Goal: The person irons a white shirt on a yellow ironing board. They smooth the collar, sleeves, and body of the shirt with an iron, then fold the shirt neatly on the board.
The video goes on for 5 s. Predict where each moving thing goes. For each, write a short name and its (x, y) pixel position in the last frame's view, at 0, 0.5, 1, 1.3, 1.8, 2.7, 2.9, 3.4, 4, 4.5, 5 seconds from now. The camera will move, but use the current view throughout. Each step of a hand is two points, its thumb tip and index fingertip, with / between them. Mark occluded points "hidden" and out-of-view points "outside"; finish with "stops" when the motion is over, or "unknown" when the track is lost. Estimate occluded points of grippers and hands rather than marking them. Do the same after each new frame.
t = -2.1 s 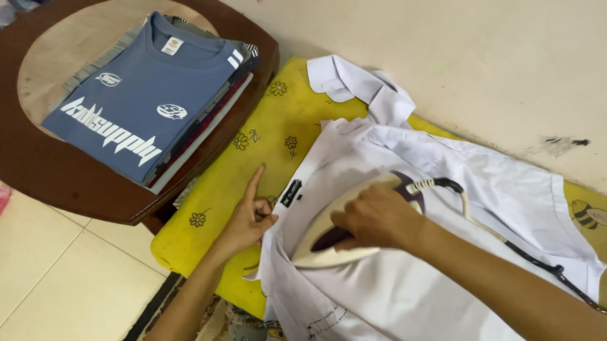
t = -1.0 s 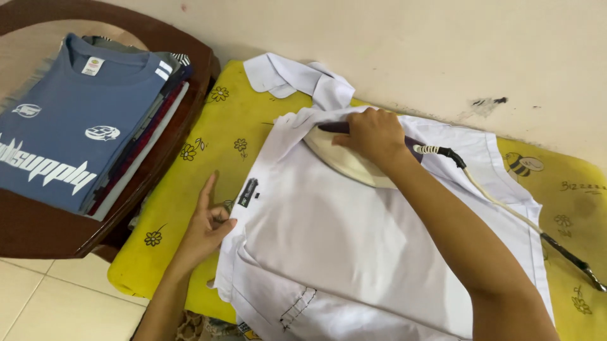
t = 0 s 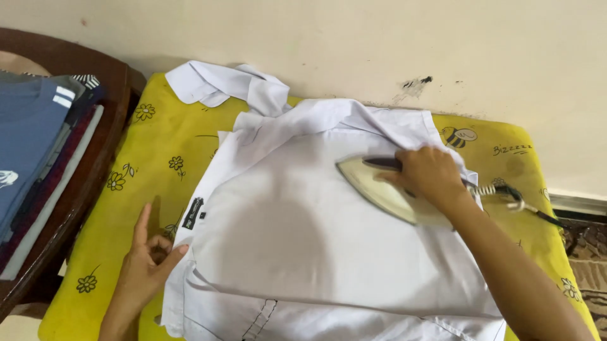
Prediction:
cream and purple clothes iron: (408, 188) (485, 209) (484, 246) (474, 190) (338, 148) (374, 251) (369, 267) (569, 262) (573, 245) stops
white button-up shirt: (332, 223) (332, 223) (332, 223) (332, 223) (332, 223) (332, 223) (332, 223) (332, 223) (326, 221) (325, 192) (336, 200)
left hand: (182, 247)/(144, 203) (362, 333)/(352, 315) outside/(424, 326) (414, 329)/(404, 297) outside/(374, 278) (203, 254)/(154, 221) (194, 261)/(161, 221) (219, 239)/(208, 192) (275, 147)/(258, 134) (256, 104)/(250, 114) (260, 176)/(255, 143)
right hand: (376, 179)/(406, 167) (456, 179)/(491, 186) (459, 242)/(484, 229) (450, 180)/(482, 176) (315, 145)/(331, 125) (348, 258)/(370, 237) (342, 284)/(363, 264) (544, 223)/(587, 237) (449, 146)/(457, 139) (469, 115)/(474, 108) (475, 180)/(478, 173)

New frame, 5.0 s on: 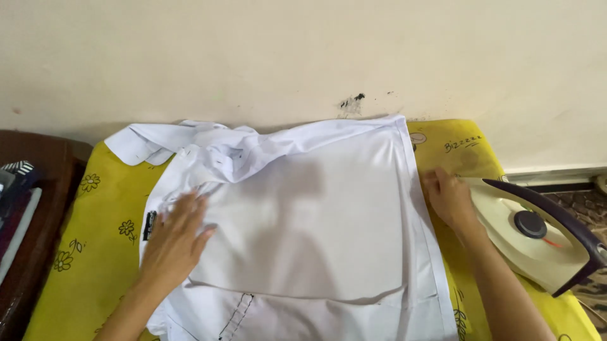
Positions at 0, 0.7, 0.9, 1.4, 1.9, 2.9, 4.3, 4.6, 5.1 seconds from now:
white button-up shirt: (292, 232) (299, 245) (305, 242) (295, 242) (297, 224) (295, 226) (311, 217) (305, 217) (292, 225)
left hand: (209, 225)/(200, 193) (135, 299)/(128, 268) (130, 331)/(154, 287) (149, 265)/(143, 269) (189, 254)/(175, 234) outside/(308, 325) (171, 303)/(124, 287) (184, 309)/(143, 285) (202, 284)/(176, 258)
right hand: (429, 182)/(431, 175) (490, 310)/(498, 322) unknown

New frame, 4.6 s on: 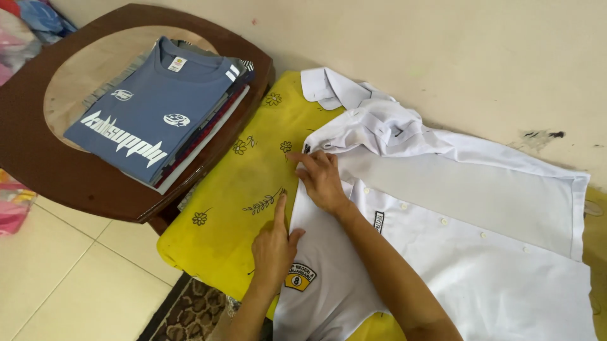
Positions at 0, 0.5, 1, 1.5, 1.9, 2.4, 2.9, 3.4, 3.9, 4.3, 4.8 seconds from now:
cream and purple clothes iron: outside outside outside outside outside outside outside (575, 324) (565, 307) outside outside
white button-up shirt: (432, 216) (425, 216) (410, 217) (416, 216) (411, 211) stops
left hand: (301, 232)/(282, 196) (333, 221)/(329, 189) (346, 191)/(333, 183) (338, 175)/(327, 171) (351, 179)/(344, 162) outside/(448, 309) (462, 318)/(472, 281) (509, 287)/(504, 249) stops
right hand: (295, 173)/(289, 160) (328, 176)/(331, 159) (567, 266)/(567, 257) (575, 255)/(582, 260) (582, 265)/(588, 257) (511, 313)/(542, 293) outside (594, 312)/(598, 277) (583, 289)/(589, 257) outside/(595, 321) outside

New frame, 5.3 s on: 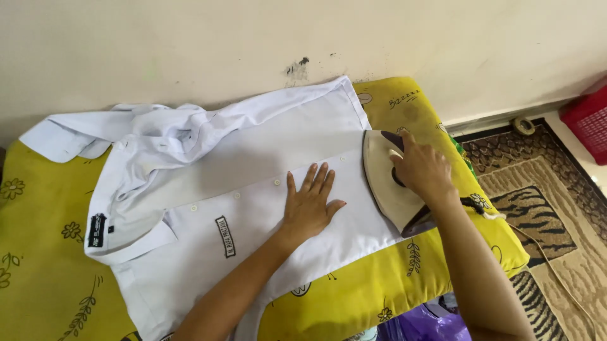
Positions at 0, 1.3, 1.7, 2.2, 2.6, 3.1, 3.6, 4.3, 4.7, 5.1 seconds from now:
cream and purple clothes iron: (400, 181) (381, 237) (362, 260) (353, 196) (378, 236) (401, 248) (390, 202) (325, 217) (339, 226) (345, 270)
left hand: (346, 200)/(333, 173) (275, 301)/(241, 242) (276, 316)/(237, 242) (278, 313)/(241, 243) (280, 313)/(242, 242) (278, 313)/(242, 244) (277, 315)/(242, 245) (244, 220)/(227, 192) (246, 220)/(228, 192) (233, 213)/(212, 183)
right hand: (396, 161)/(404, 143) (363, 254)/(381, 230) (335, 257)/(358, 240) (342, 170)/(333, 146) (365, 211)/(354, 181) (388, 223)/(376, 192) (379, 177)/(371, 153) (313, 197)/(299, 173) (324, 203)/(312, 179) (321, 252)/(301, 228)

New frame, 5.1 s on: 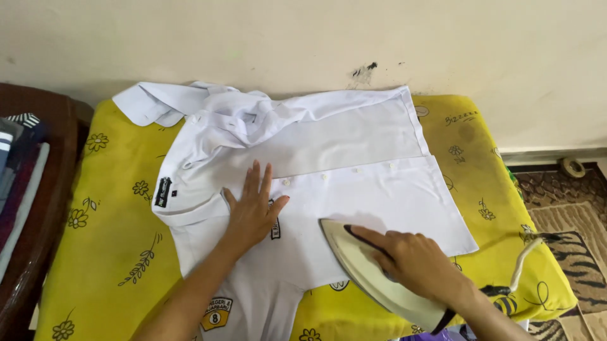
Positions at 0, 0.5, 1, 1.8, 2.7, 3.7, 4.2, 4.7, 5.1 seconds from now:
cream and purple clothes iron: (387, 271) (348, 232) (345, 229) (317, 253) (319, 246) (298, 241) (260, 226) (269, 243) (243, 243)
left hand: (286, 196)/(270, 165) (242, 191)/(221, 156) (230, 192)/(217, 181) (218, 186)/(214, 187) (204, 274)/(159, 256) (199, 286)/(139, 270) (193, 292)/(136, 275) (193, 293)/(134, 275) (196, 307)/(139, 285)
right hand: (371, 248)/(353, 222) (337, 213)/(319, 188) (334, 212)/(318, 186) (296, 232)/(274, 212) (176, 226)/(193, 204) (270, 237)/(245, 222) (226, 245)/(214, 226) (231, 263)/(225, 242) (207, 266)/(204, 242)

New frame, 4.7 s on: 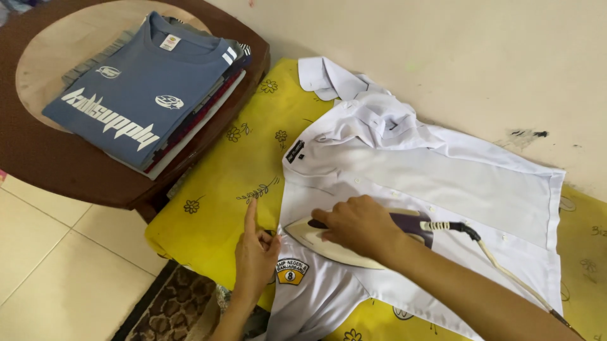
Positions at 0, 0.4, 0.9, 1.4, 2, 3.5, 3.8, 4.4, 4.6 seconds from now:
cream and purple clothes iron: (358, 237) (336, 224) (327, 230) (340, 219) (325, 237) (389, 227) (389, 233) (384, 225) (379, 236)
left hand: (279, 239)/(250, 198) (278, 251)/(249, 207) (274, 249)/(225, 215) (274, 255)/(230, 219) (272, 251)/(222, 220) unknown
right hand: (320, 234)/(324, 214) (300, 224)/(307, 205) (293, 240)/(295, 216) (308, 202)/(319, 186) (290, 235)/(301, 215) (384, 195)/(379, 177) (382, 204)/(377, 183) (381, 199)/(374, 176) (371, 209)/(362, 185)

